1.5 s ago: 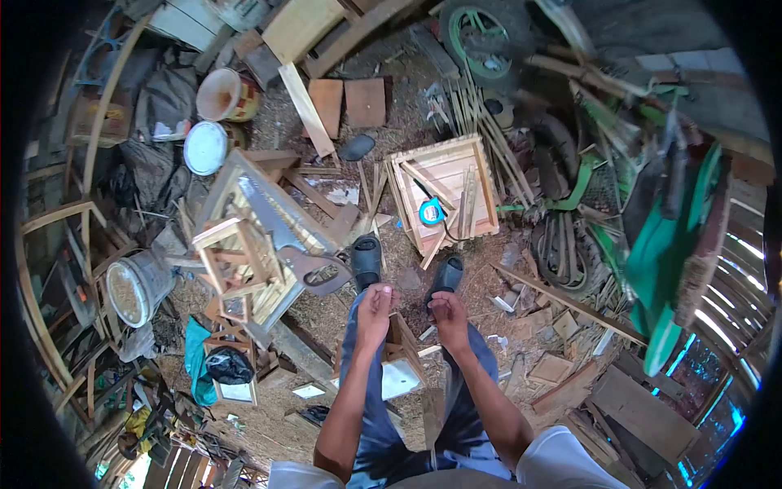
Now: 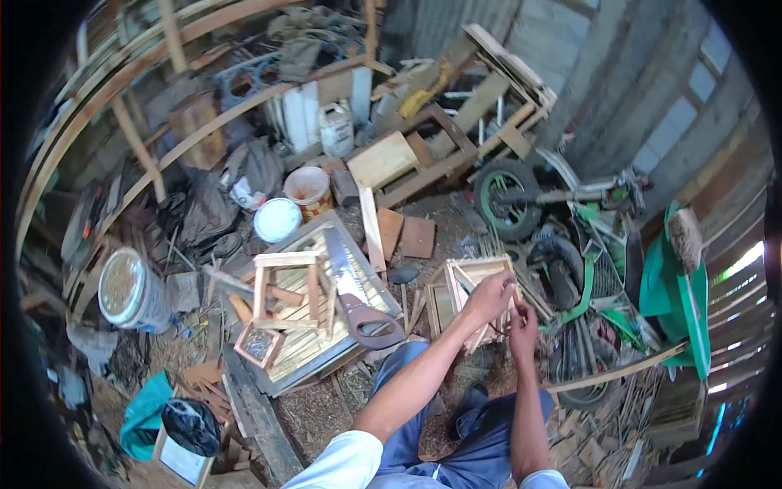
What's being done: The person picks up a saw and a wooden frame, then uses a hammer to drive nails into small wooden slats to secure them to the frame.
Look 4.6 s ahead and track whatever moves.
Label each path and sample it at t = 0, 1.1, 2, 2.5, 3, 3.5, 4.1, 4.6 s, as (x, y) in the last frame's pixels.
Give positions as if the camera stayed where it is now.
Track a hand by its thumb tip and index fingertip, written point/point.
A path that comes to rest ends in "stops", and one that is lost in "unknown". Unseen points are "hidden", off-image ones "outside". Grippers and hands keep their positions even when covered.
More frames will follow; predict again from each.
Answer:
hand saw: (352, 297) (357, 296) (425, 286) (437, 305) (484, 288) stops
wooden-handled hammer: (328, 289) (328, 289) (328, 289) (328, 289) (328, 289) (328, 289) (328, 289) (343, 307)
left hand: (512, 284)/(511, 279) (358, 336)/(348, 329) (415, 335)/(405, 313) (429, 339)/(423, 324) (472, 318)/(469, 307) (461, 321)/(460, 313) (329, 307)/(329, 305) (328, 296)/(314, 270)
right hand: (512, 311)/(516, 303) (396, 325)/(402, 319) (443, 346)/(439, 333) (458, 348)/(452, 340) (496, 325)/(492, 319) (491, 331)/(508, 325) (373, 325)/(370, 316) (351, 334)/(356, 318)

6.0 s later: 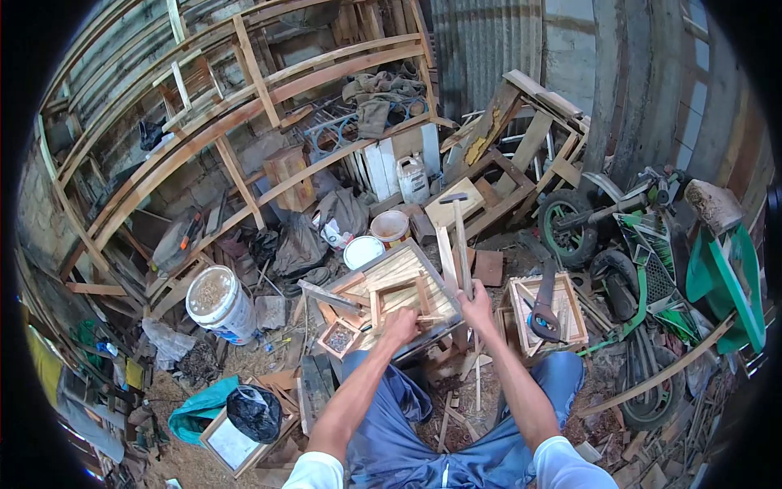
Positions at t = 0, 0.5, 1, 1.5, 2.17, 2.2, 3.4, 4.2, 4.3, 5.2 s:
small open wooden frame: (401, 303) (406, 310) (410, 312) (413, 312) (410, 310) (409, 311) (415, 331) (410, 329) stops
wooden-handled hammer: (463, 251) (457, 281) (451, 281) (452, 285) (470, 293) (471, 294) (454, 308) (449, 298) (437, 296) (397, 330)
thin wooden slat: hidden (417, 297) (410, 290) (413, 293) (408, 293) (407, 294) (413, 315) (406, 307) (402, 307) (414, 307)
left hand: (418, 326)/(418, 319) (422, 300)/(419, 298) (400, 295)/(403, 289) (404, 295)/(407, 292) (386, 295)/(383, 282) (381, 296)/(376, 284) (387, 324)/(385, 323) (368, 304)/(367, 302) (352, 308)/(352, 305) (339, 333)/(337, 333)
right hand: (463, 287)/(468, 284) (462, 311)/(467, 306) (450, 307)/(457, 297) (448, 302)/(453, 294) (461, 305)/(466, 301) (462, 306)/(468, 300) (445, 314)/(452, 307) (438, 303)/(442, 298) (425, 306)/(428, 299) (390, 339)/(390, 334)

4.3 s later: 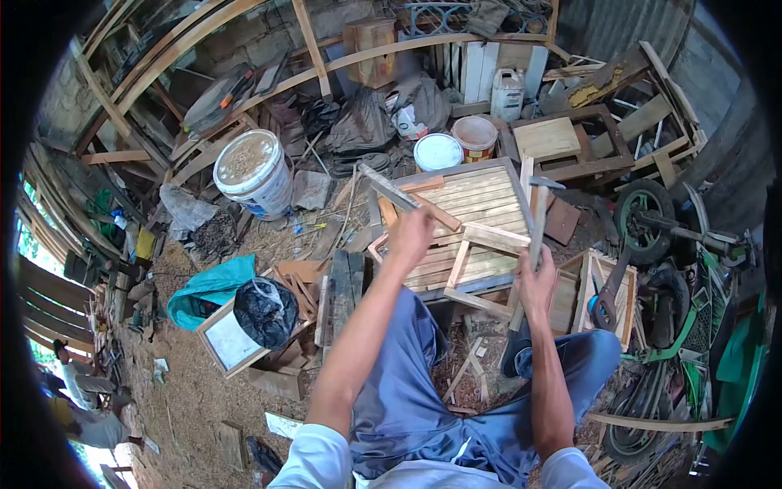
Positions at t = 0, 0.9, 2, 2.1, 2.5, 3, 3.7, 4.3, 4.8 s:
wooden-handled hammer: (535, 244) (479, 270) (485, 268) (486, 268) (484, 267) (485, 267) (494, 267) (541, 264) (532, 246)
left hand: (430, 222)/(430, 217) (398, 244)/(395, 243) (396, 243)/(399, 241) (396, 245)/(398, 243) (394, 246)/(393, 243) (395, 245)/(396, 241) (406, 244)/(412, 239) (514, 275)/(514, 268) (460, 271)/(462, 268)
right hand: (523, 254)/(527, 245) (472, 281)/(471, 273) (477, 283)/(479, 274) (478, 282)/(480, 272) (477, 284)/(479, 272) (477, 283)/(480, 272) (486, 277)/(490, 270) (524, 271)/(533, 267) (524, 262)/(537, 249)

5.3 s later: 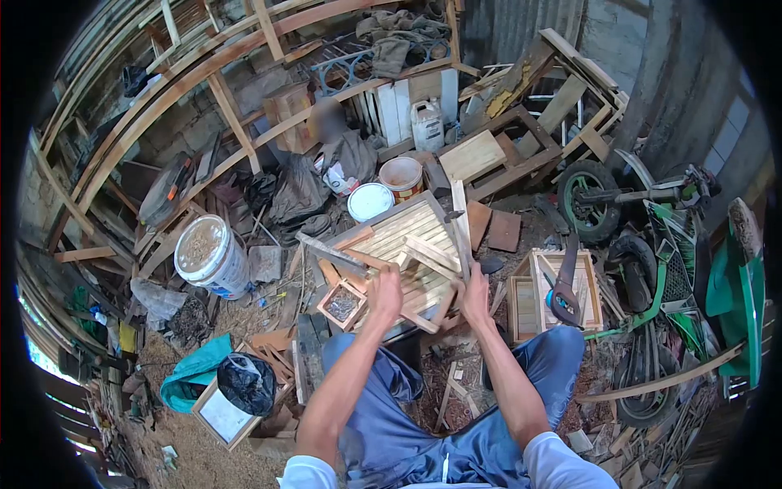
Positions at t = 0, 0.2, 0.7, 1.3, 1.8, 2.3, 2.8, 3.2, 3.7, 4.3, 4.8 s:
small open wooden frame: (424, 282) (409, 268) (402, 251) stops
wooden-handled hammer: (466, 260) (491, 272) (515, 277) (506, 271) (501, 277) (502, 279) (508, 280) (502, 277) stops
thin wooden slat: (433, 265) (448, 261) (470, 275) (463, 275) (465, 274) (465, 274) (476, 278) stops
left hand: (393, 283)/(393, 273) (386, 258)/(387, 249) (380, 237)/(382, 232) (472, 296)/(473, 291) (479, 289)/(479, 286) (482, 282)/(482, 277) (473, 279)/(474, 275) (467, 280)/(466, 278) (475, 279)/(476, 277) (478, 279)/(478, 277) (474, 271)/(474, 269)
right hand: (458, 280)/(468, 265) (476, 279)/(487, 269) (499, 283)/(509, 276) (494, 280)/(504, 270) (485, 285)/(492, 279) (486, 282)/(492, 277) (496, 285)/(506, 279) (492, 284)/(501, 274) stops

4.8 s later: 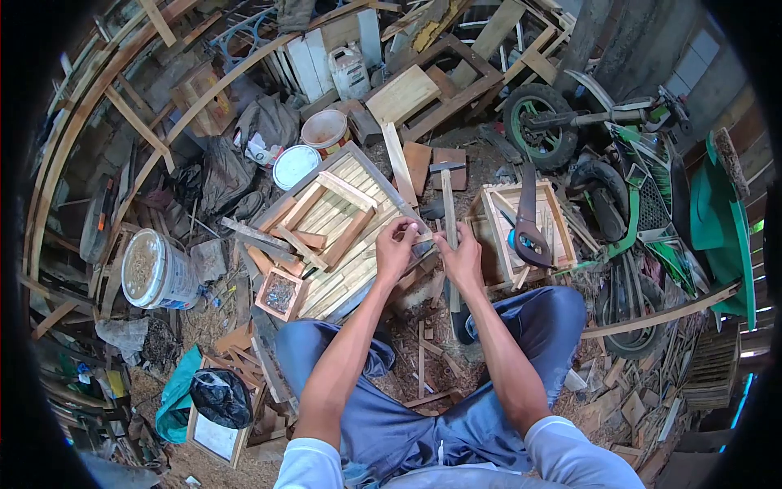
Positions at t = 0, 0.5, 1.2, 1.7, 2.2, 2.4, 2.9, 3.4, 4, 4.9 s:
wooden-handled hammer: (451, 227) (442, 225) (463, 267) (435, 280) (430, 281) (430, 280) (431, 281) (434, 275) stops
thin wooden slat: (413, 240) (407, 243) (405, 247) (396, 257) stops
left hand: (415, 226)/(416, 224) (420, 236)/(421, 235) (406, 254)/(404, 250) stops
right hand: (438, 239)/(447, 226) (427, 239)/(435, 223) (453, 268)/(457, 255) (434, 292)/(441, 279) (430, 295)/(438, 285) (428, 294)/(436, 280) (431, 296)/(440, 287) (431, 289)/(440, 279) (432, 292)/(440, 284) (436, 287)/(441, 277)

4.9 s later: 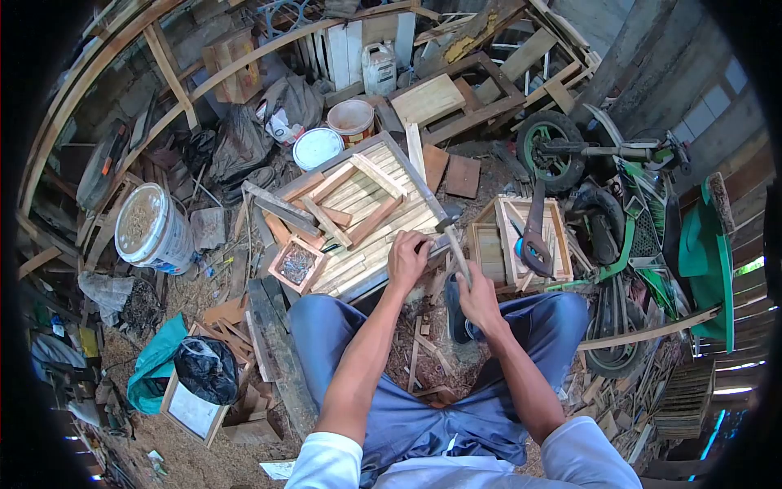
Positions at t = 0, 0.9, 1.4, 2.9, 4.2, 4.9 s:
wooden-handled hammer: (462, 264) (472, 241) (476, 242) (465, 251) (478, 250) (472, 255)
thin wooden slat: (426, 241) (427, 230) (433, 226) stops
left hand: (429, 243)/(427, 242) (455, 241)/(457, 243) (446, 229)/(443, 226) stops
right hand: (460, 274)/(464, 266) (463, 242)/(460, 250) (468, 246)/(470, 235) (455, 252)/(457, 233) (474, 258)/(479, 246) (471, 265)/(478, 255)

